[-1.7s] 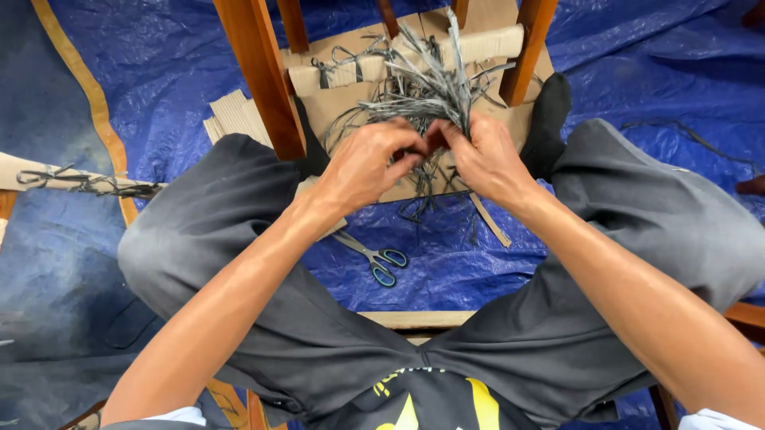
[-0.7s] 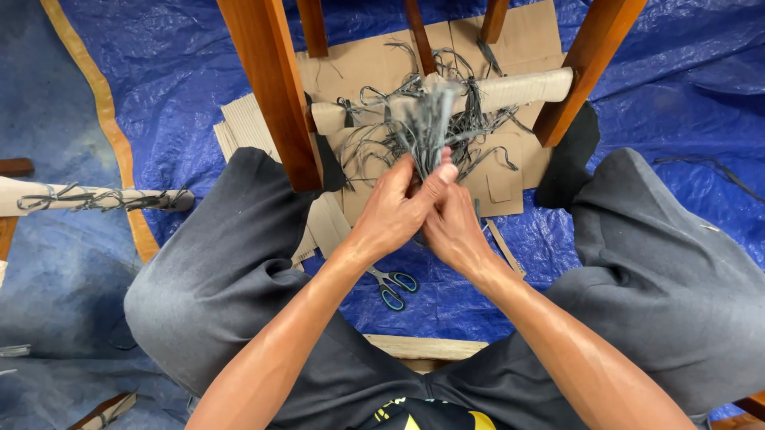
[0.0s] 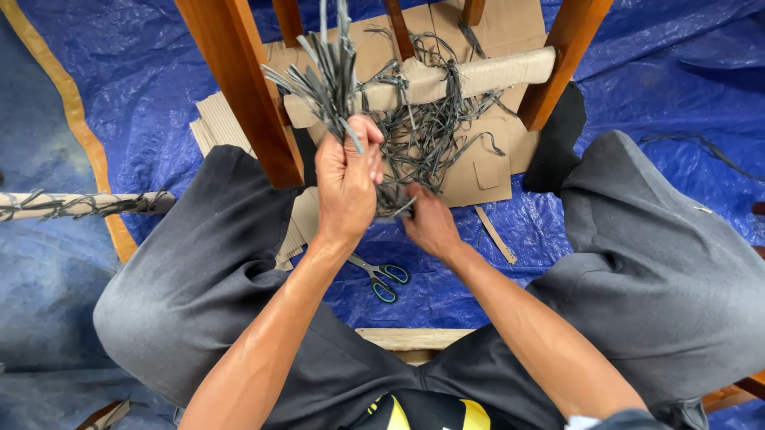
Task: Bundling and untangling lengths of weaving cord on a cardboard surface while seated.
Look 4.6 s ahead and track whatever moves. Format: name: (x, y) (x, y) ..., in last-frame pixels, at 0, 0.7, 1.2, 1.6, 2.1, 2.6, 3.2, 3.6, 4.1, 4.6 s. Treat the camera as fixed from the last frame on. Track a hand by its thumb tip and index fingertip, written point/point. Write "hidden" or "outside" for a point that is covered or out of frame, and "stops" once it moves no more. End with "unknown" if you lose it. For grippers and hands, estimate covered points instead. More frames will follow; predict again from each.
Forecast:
bundle of grey cord strips: (339, 117) (391, 136) (365, 129) (369, 130) (380, 137) (346, 119) (364, 122) (365, 124) (402, 142) (399, 134)
left hand: (357, 125)/(378, 143) (403, 149)/(412, 166) (377, 135)/(391, 153) (389, 136)/(391, 143) (403, 141)/(396, 139) (365, 122)/(373, 148) (381, 126)/(383, 149) (386, 125)/(379, 132) (439, 177)/(420, 154) (415, 144)/(409, 148)
right hand: (402, 208)/(408, 194) (440, 186)/(442, 175) (418, 158)/(423, 156) (399, 161)/(404, 167) (395, 161)/(397, 164) (403, 172)/(395, 170) (435, 188)/(435, 186) (404, 149)/(410, 162) (449, 127)/(453, 136) (474, 97)/(463, 106)

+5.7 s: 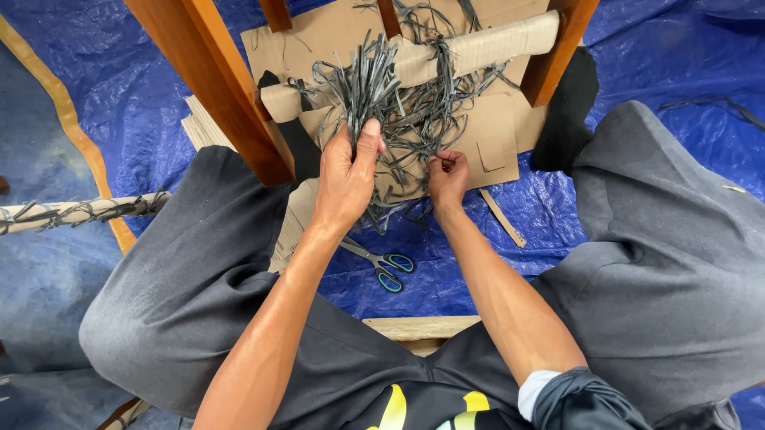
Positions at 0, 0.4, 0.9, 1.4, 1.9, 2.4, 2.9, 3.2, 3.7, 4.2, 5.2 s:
bundle of grey cord strips: (360, 119) (362, 132) (369, 136) (361, 125) (330, 115) (294, 115) (308, 120) (333, 119) (382, 130) (326, 116) (341, 126)
left hand: (372, 123)/(377, 148) (383, 132)/(377, 140) (399, 148)/(381, 155) (384, 124)/(379, 148) (348, 110)/(363, 147) (305, 104)/(324, 149) (324, 114)/(330, 156) (349, 114)/(359, 152) (412, 147)/(407, 143) (342, 111)/(357, 143) (359, 123)/(367, 153)
right hand: (433, 156)/(440, 154) (417, 147)/(417, 144) (387, 168)/(386, 167) (379, 171)/(378, 171) (355, 187)/(366, 151) (400, 202)/(397, 191) (409, 173)/(406, 156) (409, 139)/(407, 131) (408, 112)/(412, 99) (376, 137)/(362, 142) (420, 149)/(424, 146)

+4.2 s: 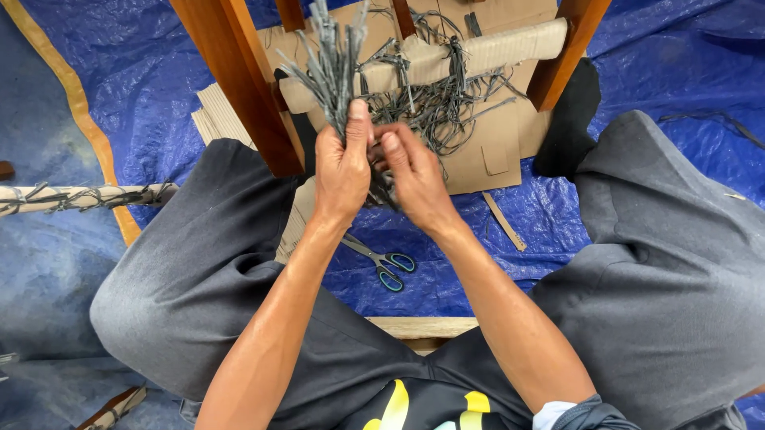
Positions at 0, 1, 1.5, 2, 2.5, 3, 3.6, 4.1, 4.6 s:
bundle of grey cord strips: (338, 112) (353, 123) (357, 129) (306, 116) (312, 120) (329, 119) (341, 119) (339, 115) (378, 133)
left hand: (356, 107)/(368, 141) (371, 120)/(377, 150) (389, 133)/(386, 141) (326, 101)/(346, 138) (334, 110)/(353, 143) (350, 112)/(362, 141) (360, 113)/(380, 142) (363, 115)/(369, 151) (398, 134)/(401, 167)
right hand: (388, 135)/(372, 140) (426, 150)/(430, 146) (385, 155)/(395, 150) (377, 171)/(378, 168) (430, 174)/(431, 162) (412, 156)/(412, 151) (389, 166)/(391, 156) (382, 178)/(382, 174) (424, 198)/(421, 186)

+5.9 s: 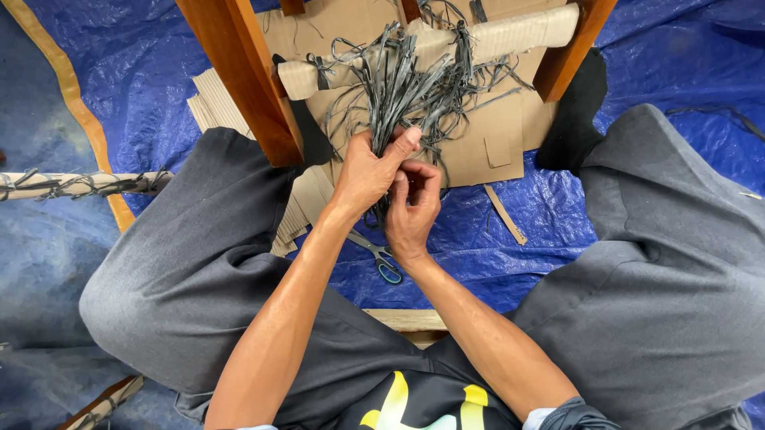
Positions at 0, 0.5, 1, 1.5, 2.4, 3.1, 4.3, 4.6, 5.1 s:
bundle of grey cord strips: (384, 127) (379, 126) (364, 121) (368, 128) (386, 132) (321, 110) (338, 117) (353, 122) (380, 131)
left hand: (415, 133)/(411, 148) (403, 127)/(399, 145) (403, 128)/(379, 139) (401, 140)/(376, 153) (412, 148)/(403, 160) (339, 94)/(350, 136) (363, 108)/(369, 140) (382, 113)/(391, 125) (402, 135)/(404, 166)
right hand: (400, 173)/(406, 168) (393, 176)/(398, 172) (425, 183)/(422, 180) (403, 193)/(406, 175) (466, 107)/(441, 116) (351, 187)/(358, 163) (400, 169)/(400, 155) (394, 147)/(393, 144) (426, 123)/(420, 126)

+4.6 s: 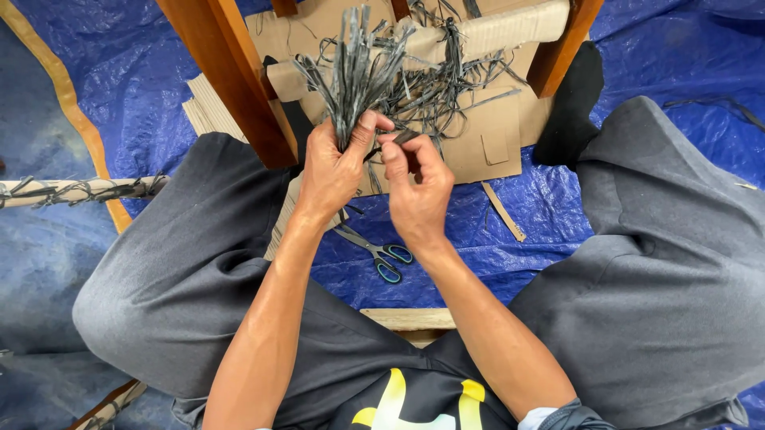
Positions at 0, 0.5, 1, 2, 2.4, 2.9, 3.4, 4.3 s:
bundle of grey cord strips: (345, 122) (373, 130) (335, 117) (423, 7) (435, 9) (469, 20) (450, 27) (440, 43)
left hand: (373, 112)/(383, 124) (395, 134)/(398, 165) (357, 105)/(375, 123) outside/(454, 33) outside/(462, 20) (449, 47)/(422, 46) (454, 24)/(441, 14) (439, 11)/outside
right hand: (387, 146)/(386, 143) (419, 121)/(413, 124) (385, 148)/(384, 155) (437, 94)/(425, 71) (429, 58)/(421, 47) (455, 34)/(458, 48) (446, 42)/(458, 43) (449, 28)/(466, 15)

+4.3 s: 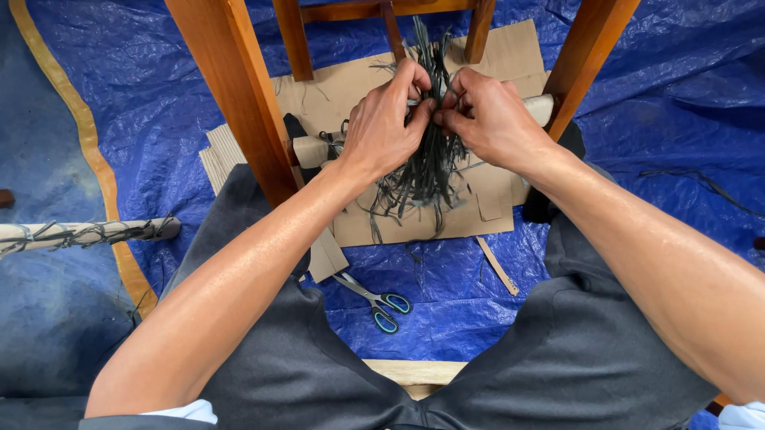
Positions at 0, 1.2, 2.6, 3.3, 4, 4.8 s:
left hand: (430, 103)/(422, 88) (438, 121)/(437, 105) (427, 105)/(416, 100) (428, 103)/(420, 97) (427, 106)/(425, 75) (422, 93)/(438, 82)
right hand: (439, 117)/(455, 107) (449, 99)/(446, 95) (470, 116)/(443, 106) (438, 97)/(435, 96) (436, 91)/(428, 96) (444, 94)/(453, 82)

